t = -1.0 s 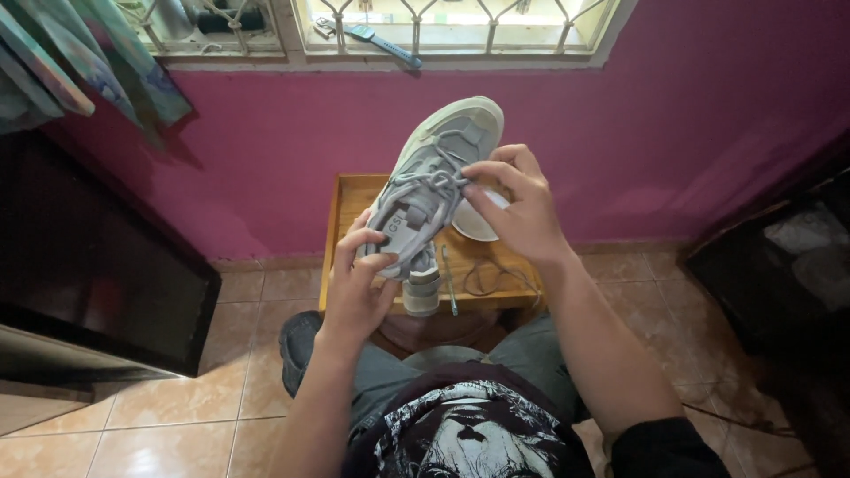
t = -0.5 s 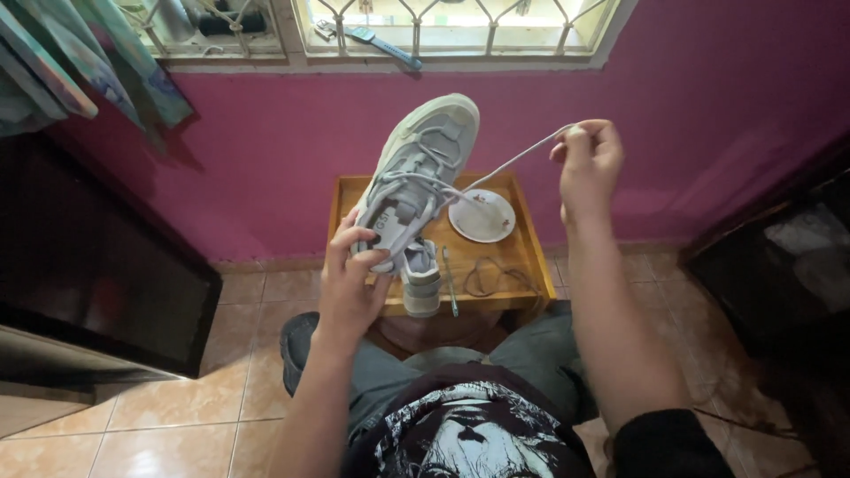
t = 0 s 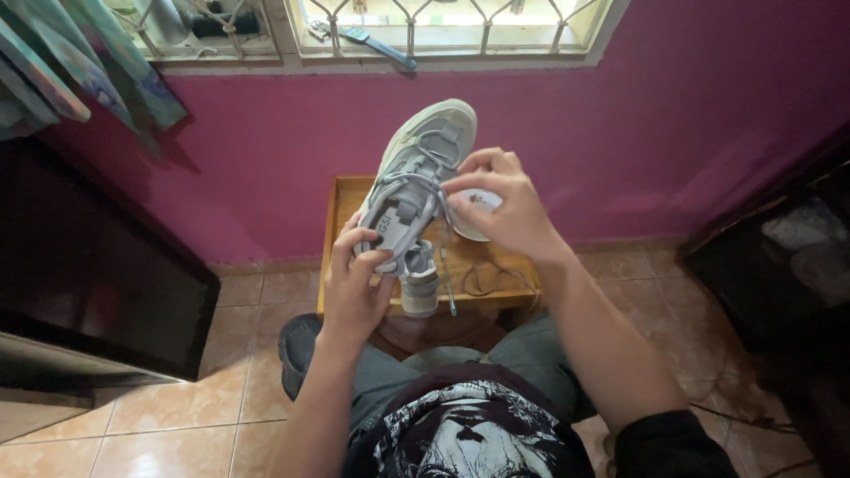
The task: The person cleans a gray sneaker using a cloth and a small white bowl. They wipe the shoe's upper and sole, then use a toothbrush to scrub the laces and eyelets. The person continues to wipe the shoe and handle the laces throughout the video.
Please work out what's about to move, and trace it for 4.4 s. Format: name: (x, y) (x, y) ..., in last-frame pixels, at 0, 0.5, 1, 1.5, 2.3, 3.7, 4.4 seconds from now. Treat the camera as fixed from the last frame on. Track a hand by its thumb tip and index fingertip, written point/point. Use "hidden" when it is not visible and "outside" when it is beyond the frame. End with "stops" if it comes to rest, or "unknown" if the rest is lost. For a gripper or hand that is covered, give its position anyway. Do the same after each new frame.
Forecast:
gray sneaker: (416, 183) (405, 190) (402, 189) (406, 190) (420, 205) (440, 227) (426, 228)
gray shoelace: (433, 185) (426, 190) (425, 184) (422, 191) (444, 204) (469, 226) (457, 211)
left hand: (389, 260)/(387, 256) (389, 259)/(389, 254) (386, 257)/(386, 256) (394, 257)/(401, 257) (404, 265)/(405, 269) (428, 276)/(420, 282) (419, 274)/(411, 273)
right hand: (451, 203)/(446, 186) (445, 189)/(442, 212) (481, 158)/(473, 157) (423, 208)/(431, 225) (450, 196)/(452, 193) (477, 227)/(474, 233) (452, 198)/(451, 190)

